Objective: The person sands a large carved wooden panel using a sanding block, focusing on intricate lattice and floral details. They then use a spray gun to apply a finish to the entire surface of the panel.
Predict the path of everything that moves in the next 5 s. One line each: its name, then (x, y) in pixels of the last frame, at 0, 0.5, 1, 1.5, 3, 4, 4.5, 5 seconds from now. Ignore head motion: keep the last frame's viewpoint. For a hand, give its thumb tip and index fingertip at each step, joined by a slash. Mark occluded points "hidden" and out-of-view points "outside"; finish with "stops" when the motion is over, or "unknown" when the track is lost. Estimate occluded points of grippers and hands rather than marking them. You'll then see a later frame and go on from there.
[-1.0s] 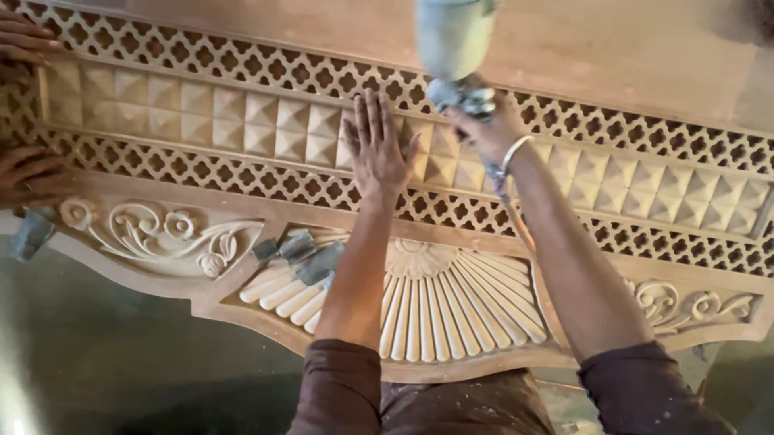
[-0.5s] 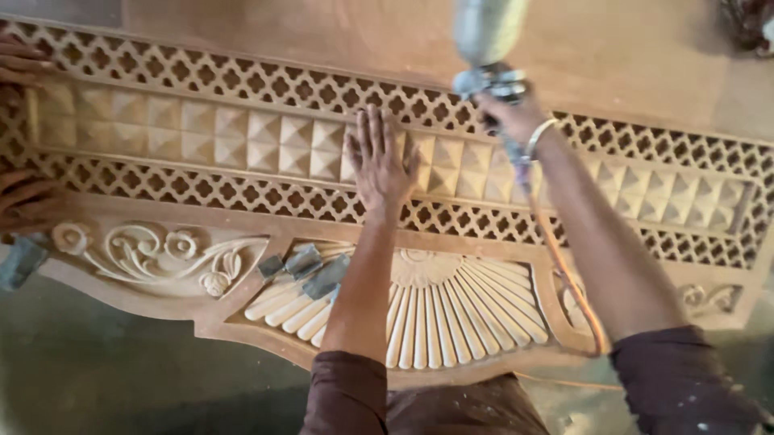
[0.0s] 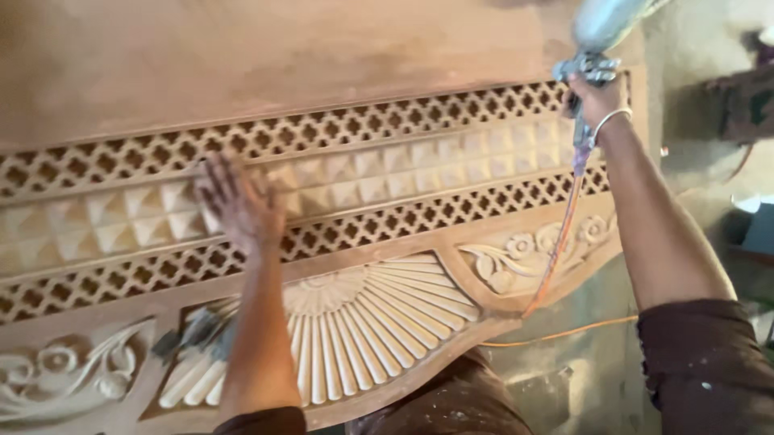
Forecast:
spray gun with pale blue cup: (595, 54) (686, 31) outside outside (612, 259) (500, 321) (425, 326) (302, 378)
left hand: (277, 176)/(228, 152) (439, 141)/(399, 109) (482, 126)/(455, 93) (484, 125)/(456, 90) (533, 309)/(537, 274) (457, 372)/(440, 338) (347, 389)/(324, 362) (245, 344)/(193, 326)
right hand: (571, 76)/(573, 74) (657, 41)/(649, 51) outside outside (605, 281)/(603, 282) (511, 352)/(507, 339) (426, 362)/(426, 350) (326, 408)/(320, 386)

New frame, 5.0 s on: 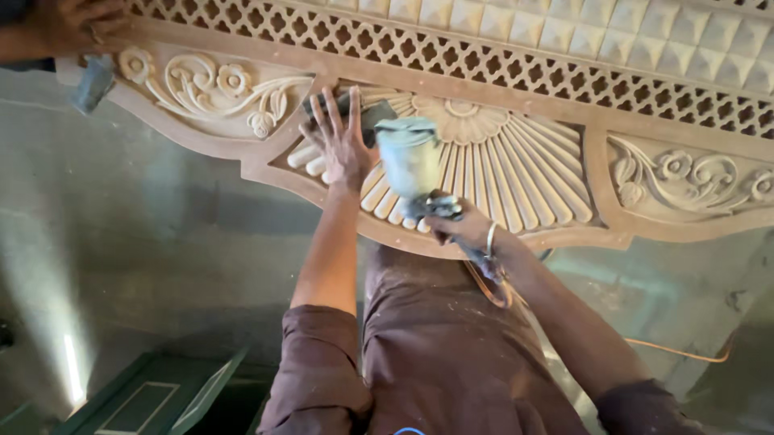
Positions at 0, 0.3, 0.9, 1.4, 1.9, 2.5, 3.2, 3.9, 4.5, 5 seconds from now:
spray gun with pale blue cup: (420, 187) (418, 128) (272, 110) (272, 97) (178, 78) (66, 2) outside outside outside (115, 31)
bunch of grey sandpaper pieces: (348, 114) (353, 144) hidden hidden (308, 157) stops
left hand: (379, 139)/(352, 94) (361, 158)/(357, 131) (330, 193)/(327, 164) (196, 102)/(149, 69) (167, 106)/(136, 64) (114, 67)/(89, 28) outside outside outside (87, 23)/(39, 1)
right hand: (432, 219)/(430, 203) (406, 165)/(407, 161) (272, 149)/(274, 124) (266, 135)/(269, 115) (183, 114)/(184, 107) (63, 37)/(73, 27) outside outside outside (126, 67)/(134, 54)

